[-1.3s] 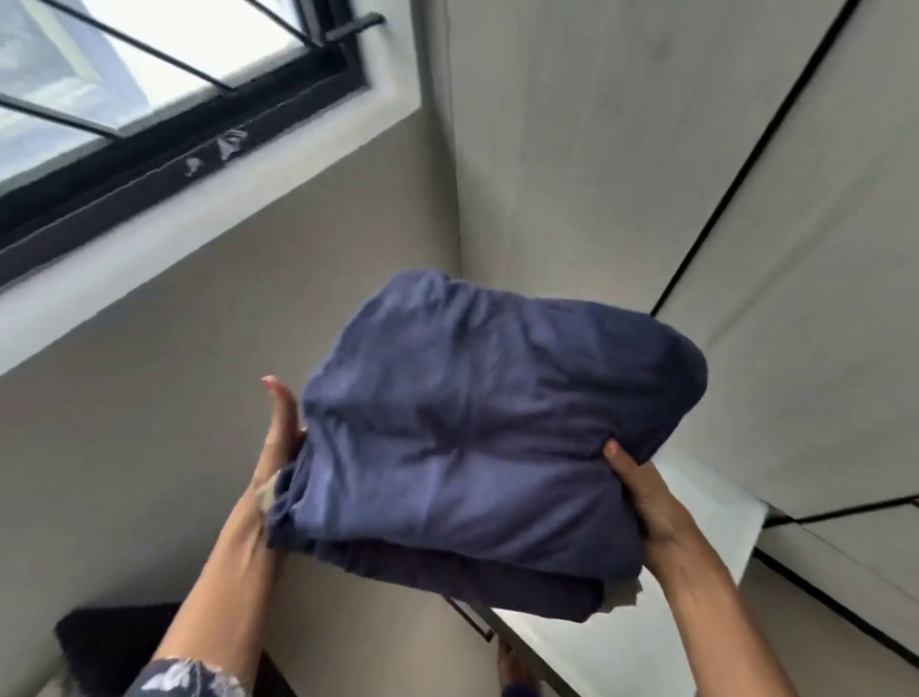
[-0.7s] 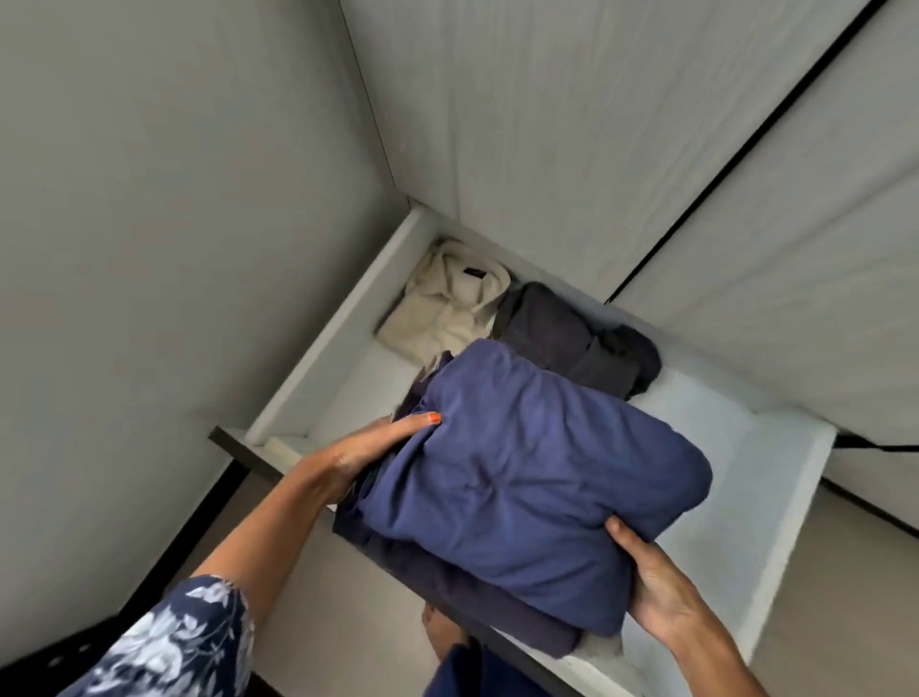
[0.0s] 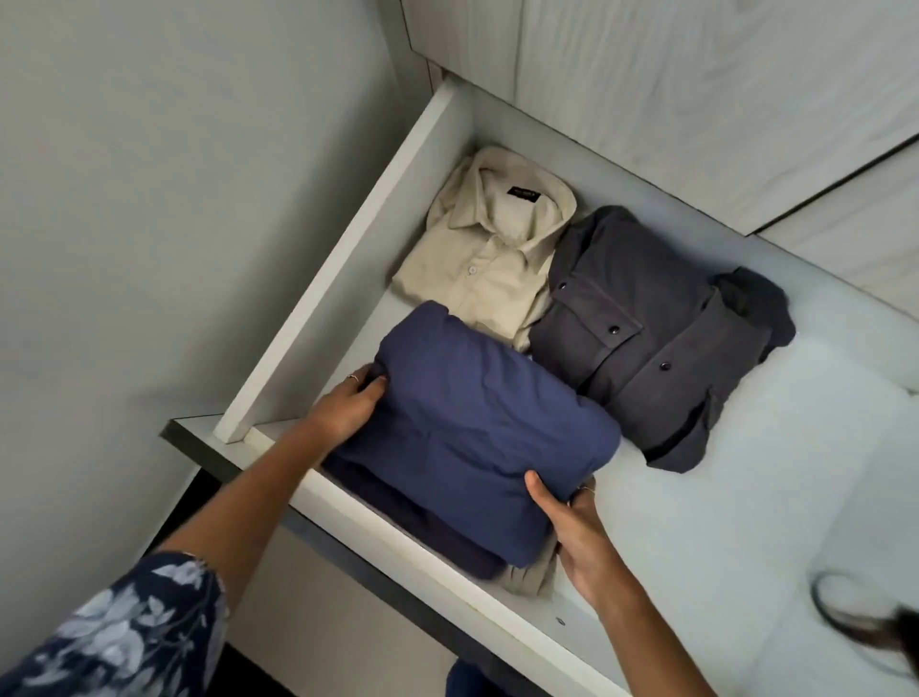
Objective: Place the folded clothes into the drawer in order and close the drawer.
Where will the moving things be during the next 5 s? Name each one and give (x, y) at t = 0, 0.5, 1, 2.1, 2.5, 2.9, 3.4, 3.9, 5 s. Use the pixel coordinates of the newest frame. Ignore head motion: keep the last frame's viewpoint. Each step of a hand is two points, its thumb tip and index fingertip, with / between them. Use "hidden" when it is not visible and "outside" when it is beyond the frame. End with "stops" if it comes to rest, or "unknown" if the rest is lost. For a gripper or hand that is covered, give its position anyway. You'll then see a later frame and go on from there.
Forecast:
folded clothes stack with slate-blue top: (471, 438) (434, 407) (416, 404) (399, 400) stops
left hand: (384, 376)/(380, 365) (454, 430)/(414, 354) (384, 449)/(366, 365) unknown
right hand: (522, 479)/(552, 446) (460, 457)/(496, 432) (451, 473)/(499, 455) unknown

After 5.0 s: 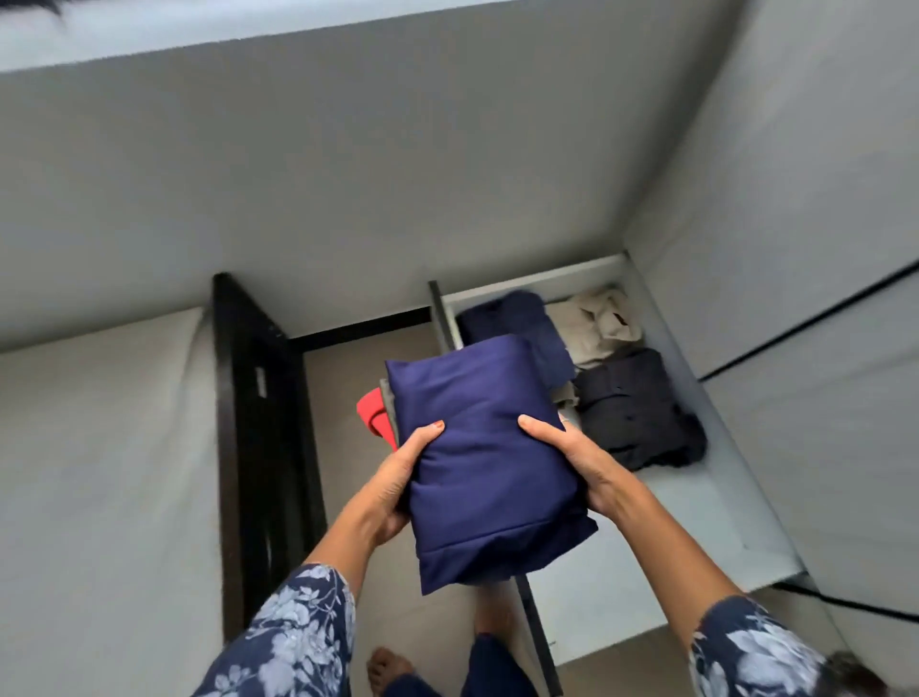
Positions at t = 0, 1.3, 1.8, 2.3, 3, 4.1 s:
folded clothes stack, navy over red: (485, 463) (549, 471) (573, 464) stops
white wardrobe drawer: (610, 446) (610, 446) (610, 446) (610, 446) (570, 427) (581, 416)
left hand: (451, 426)/(462, 438) (524, 469)/(503, 452) (555, 458)/(551, 427) (574, 436)/(609, 418) (489, 428)/(480, 404) (528, 388)/(503, 413)
right hand: (516, 423)/(513, 409) (577, 458)/(587, 449) (606, 485)/(617, 473) (633, 490)/(662, 476) (509, 506)/(520, 525) (540, 510)/(538, 512)

